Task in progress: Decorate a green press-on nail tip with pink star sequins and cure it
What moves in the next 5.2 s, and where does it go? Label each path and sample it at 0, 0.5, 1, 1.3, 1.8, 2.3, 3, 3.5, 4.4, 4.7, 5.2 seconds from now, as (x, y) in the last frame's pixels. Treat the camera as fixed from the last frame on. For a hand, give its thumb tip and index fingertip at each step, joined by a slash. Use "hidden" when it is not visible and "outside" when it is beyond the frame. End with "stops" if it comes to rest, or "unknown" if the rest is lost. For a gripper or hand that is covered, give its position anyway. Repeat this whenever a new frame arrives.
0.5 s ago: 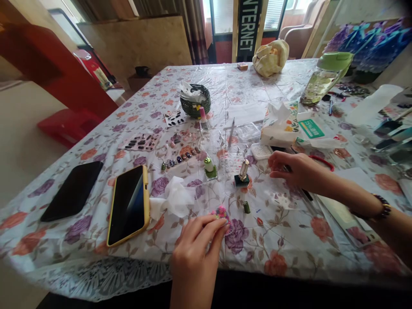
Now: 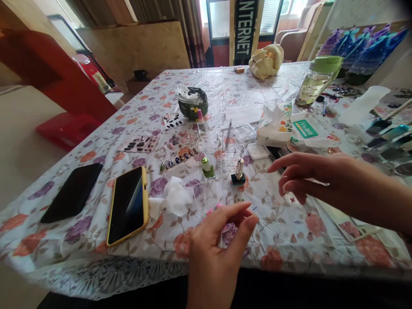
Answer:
clear nail sticker sheet: (290, 199) (293, 258) (276, 231) (276, 226) (303, 215) (300, 213) (301, 210) (294, 205) (289, 203) (285, 197) (280, 194)
left hand: (252, 219)/(253, 211) (262, 220)/(265, 221) (244, 208)/(245, 206) (244, 204)/(247, 204) (300, 211)/(303, 213) (298, 209)/(301, 212) (289, 205)/(301, 204) (278, 202)/(298, 206) (279, 198)/(269, 187) (275, 203)/(264, 191) (281, 201)/(268, 195)
right hand: (286, 188)/(271, 173) (278, 203)/(262, 193) (278, 214)/(265, 196) (278, 218)/(264, 202) (310, 214)/(295, 203) (302, 209)/(295, 204) (309, 202)/(308, 208) (295, 209)/(297, 198) (292, 217)/(292, 200) (295, 222)/(319, 214) (293, 212)/(291, 204)

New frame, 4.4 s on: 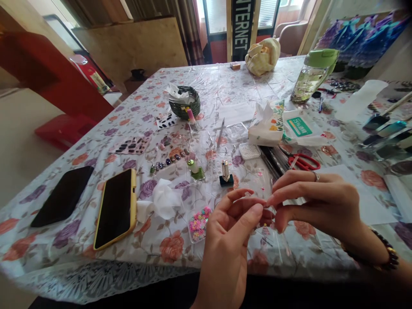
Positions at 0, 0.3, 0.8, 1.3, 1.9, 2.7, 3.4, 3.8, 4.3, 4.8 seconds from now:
clear nail sticker sheet: (268, 210) (265, 204) (259, 201) (262, 206) (289, 237) (293, 245) (294, 245) (295, 245) (297, 249) (297, 231)
left hand: (259, 205)/(249, 193) (255, 209)/(244, 196) (260, 208)/(247, 202) (258, 205)/(258, 203) (282, 217)/(274, 218) (283, 221)/(273, 222) (284, 219)/(275, 224) (284, 223)/(277, 228) (283, 227)/(276, 231) (291, 224)/(284, 228)
right hand: (271, 224)/(271, 207) (274, 230)/(297, 223) (272, 219)/(269, 212) (273, 213)/(273, 213) (285, 217)/(285, 223) (285, 220)/(286, 224) (285, 221)/(285, 224) (282, 218)/(289, 231) (283, 223)/(288, 234) (295, 198)/(307, 209)

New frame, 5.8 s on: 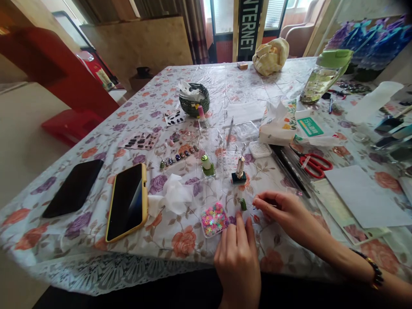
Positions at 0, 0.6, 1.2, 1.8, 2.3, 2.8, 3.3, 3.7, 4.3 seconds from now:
left hand: (251, 225)/(245, 214) (245, 218)/(240, 212) stops

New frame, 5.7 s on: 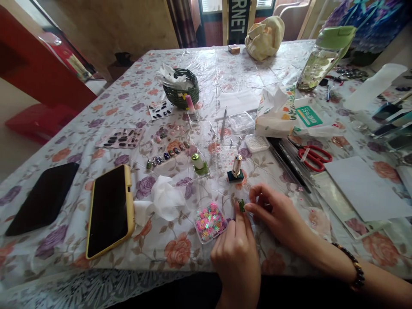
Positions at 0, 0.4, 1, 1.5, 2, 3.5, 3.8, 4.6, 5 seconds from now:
left hand: (243, 218)/(242, 218) (243, 217)/(239, 211) (243, 214)/(242, 210) (245, 217)/(246, 215) (245, 218)/(247, 217) (246, 219)/(248, 219) stops
right hand: (247, 204)/(252, 205) (286, 194)/(282, 184) (284, 199)/(281, 185) (254, 204)/(251, 210) (253, 203)/(253, 212) stops

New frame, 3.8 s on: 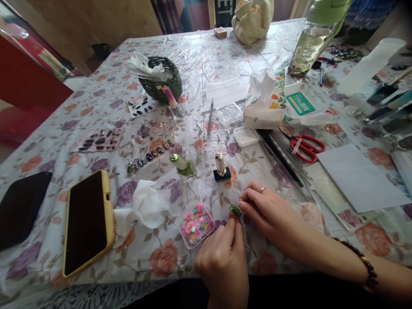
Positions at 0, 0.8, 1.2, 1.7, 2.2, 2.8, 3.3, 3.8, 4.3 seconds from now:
left hand: (234, 222)/(237, 222) (235, 220)/(238, 222) (235, 220)/(238, 222) (235, 221)/(238, 222) (235, 221)/(238, 222) (234, 221)/(237, 222) (235, 222)/(237, 222) (234, 221)/(236, 221) (234, 219)/(231, 211)
right hand: (240, 203)/(242, 212) (241, 202)/(242, 211) (240, 203)/(241, 211) (240, 204)/(241, 211) (240, 203)/(241, 211) (242, 203)/(243, 209) (241, 204)/(243, 209) (242, 203)/(243, 208) (299, 194)/(297, 174)

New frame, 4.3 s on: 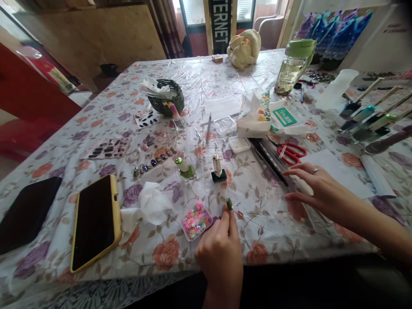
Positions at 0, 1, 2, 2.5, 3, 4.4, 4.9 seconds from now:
clear nail sticker sheet: (296, 206) (254, 210) (247, 198) (235, 191) stops
left hand: (230, 215)/(227, 209) (226, 216)/(229, 212) (218, 187)/(217, 192) (211, 189)/(211, 196) (231, 189)/(220, 190) (245, 193)/(246, 195) (249, 197)/(250, 200)
right hand: (285, 192)/(283, 176) (265, 165)/(260, 169) (254, 193)/(239, 181) (257, 185)/(242, 176) (250, 197)/(241, 177) (263, 181)/(259, 197) (262, 184)/(260, 198)

